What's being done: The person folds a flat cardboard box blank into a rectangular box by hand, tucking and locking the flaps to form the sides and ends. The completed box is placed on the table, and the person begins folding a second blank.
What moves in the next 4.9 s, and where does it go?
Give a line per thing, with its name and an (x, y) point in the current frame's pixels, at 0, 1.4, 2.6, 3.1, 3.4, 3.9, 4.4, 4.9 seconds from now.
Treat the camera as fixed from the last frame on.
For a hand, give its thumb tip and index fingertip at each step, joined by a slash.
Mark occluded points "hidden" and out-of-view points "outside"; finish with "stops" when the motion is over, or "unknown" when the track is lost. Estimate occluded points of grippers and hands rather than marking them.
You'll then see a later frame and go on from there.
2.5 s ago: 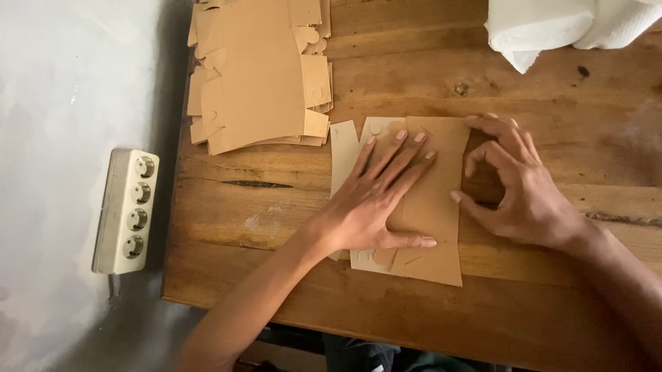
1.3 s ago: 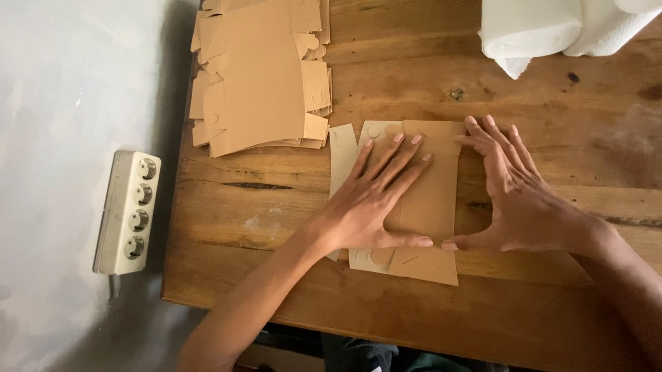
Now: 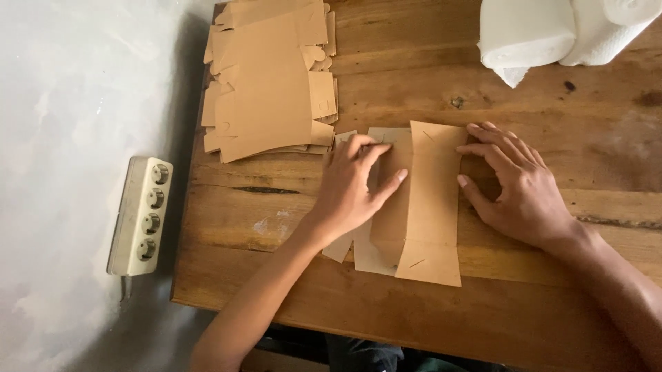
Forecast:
brown cardboard box blank: (412, 203) (458, 208) (448, 210) (473, 222) (484, 221) (484, 196) stops
left hand: (404, 176)/(387, 148) (442, 300)/(476, 224) (356, 168)/(352, 134) (413, 202)/(430, 175) (429, 215)/(434, 190) (424, 164)/(425, 148) (429, 170)/(432, 112) (427, 213)/(439, 118)
right hand: (464, 180)/(461, 149) (597, 117)/(581, 111) (461, 194)/(444, 181) (493, 175)/(475, 161) (543, 142)/(525, 126) (471, 195)/(466, 147) (472, 182)/(464, 139) (472, 181)/(466, 141)

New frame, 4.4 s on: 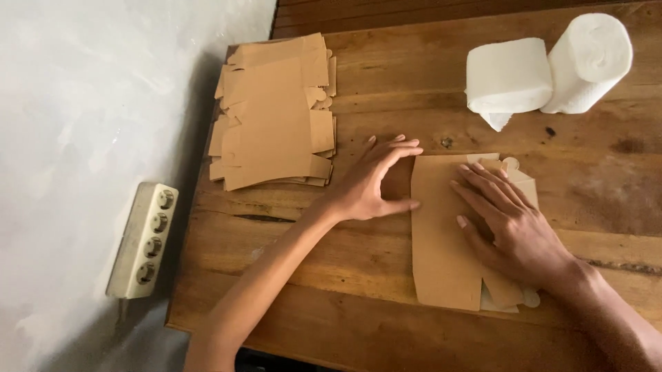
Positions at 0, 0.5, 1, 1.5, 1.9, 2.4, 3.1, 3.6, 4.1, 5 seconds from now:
left hand: (420, 207)/(422, 152) (418, 248)/(429, 158) (410, 259)/(427, 155) (413, 227)/(424, 159) (413, 196)/(428, 165) (414, 224)/(429, 158) (416, 276)/(438, 170) (415, 238)/(419, 145) (409, 183)/(394, 134) (411, 245)/(406, 145)

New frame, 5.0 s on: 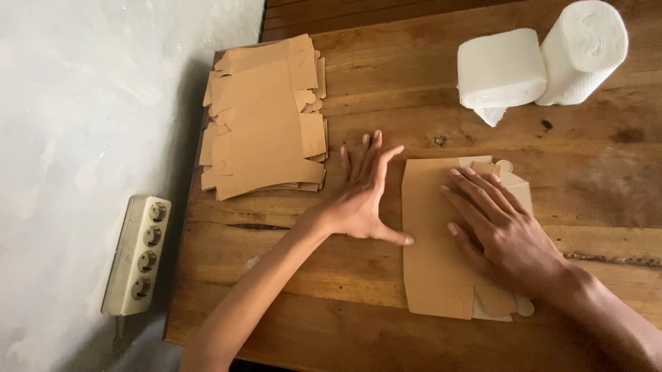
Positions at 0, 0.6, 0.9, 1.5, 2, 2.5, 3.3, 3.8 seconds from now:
left hand: (409, 248)/(399, 146) (410, 268)/(410, 157) (410, 247)/(408, 152) (405, 195)/(395, 135) (409, 214)/(399, 141) (408, 261)/(408, 155) (408, 246)/(409, 149) (407, 206)/(402, 141)

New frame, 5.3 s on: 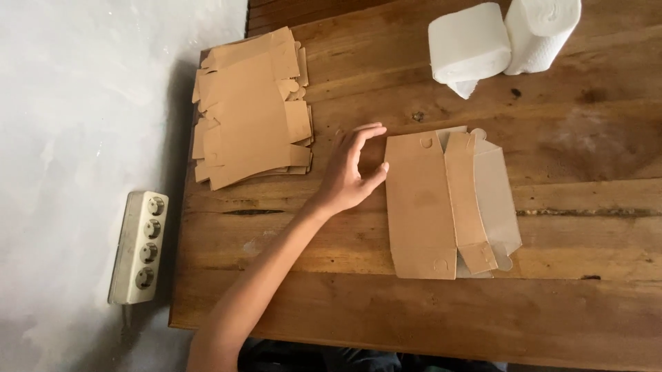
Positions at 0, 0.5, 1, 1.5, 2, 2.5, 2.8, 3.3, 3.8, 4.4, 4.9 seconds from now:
brown cardboard box blank: (450, 204) (452, 203) (449, 200) (449, 203) (447, 205) (433, 206) (399, 213) (403, 212) (408, 207) (400, 202) (373, 194)
left hand: (388, 168)/(386, 128) (396, 212)/(390, 126) (393, 240)/(392, 135) (392, 228)/(385, 134) (389, 187)/(380, 132) (371, 153)/(374, 136) (303, 115)/(344, 119) (341, 156)/(341, 130) (422, 269)/(428, 187) (438, 288)/(439, 201) (427, 264)/(417, 186)

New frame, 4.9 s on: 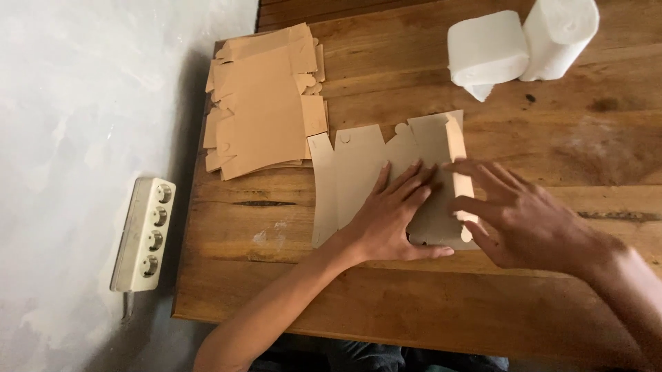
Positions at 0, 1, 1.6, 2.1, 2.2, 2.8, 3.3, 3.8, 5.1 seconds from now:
brown cardboard box blank: (393, 188) (398, 175) (401, 170) (399, 170) (398, 171) (403, 170) (405, 169) (405, 170) (448, 185)
left hand: (447, 258)/(437, 182) (448, 218)/(447, 220) (443, 196)/(444, 203) (446, 200)/(447, 204) (447, 202)/(448, 207) (456, 221)/(461, 213) (454, 213)/(456, 217) (456, 221)/(454, 220) (326, 167)/(359, 144)
right hand: (466, 226)/(454, 212) (493, 195)/(489, 189) (470, 204)/(473, 200) (464, 207)/(467, 191) (465, 213)/(466, 195) (472, 227)/(473, 216) (473, 222)/(474, 215) (476, 232)/(463, 205) (450, 260)/(432, 237)

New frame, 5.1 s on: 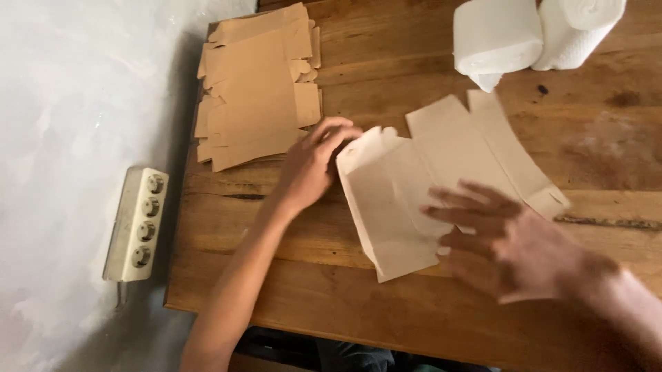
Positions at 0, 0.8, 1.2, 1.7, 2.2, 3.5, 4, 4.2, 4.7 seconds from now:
brown cardboard box blank: (445, 186) (507, 162) (508, 162) (508, 162) (501, 159) (500, 160) stops
left hand: (318, 162)/(353, 139) (387, 184)/(400, 177) (398, 195)/(398, 193) (416, 199)/(403, 196) (420, 197)/(419, 175) (419, 203)/(407, 204) (421, 207)/(406, 203) stops
right hand: (442, 267)/(424, 242) (444, 223)/(433, 200) (470, 187)/(466, 199) (457, 187)/(453, 199) (455, 185)/(445, 196) (447, 191)/(439, 204) (445, 192)/(439, 204) (445, 191)/(444, 209) (445, 195)/(435, 198)

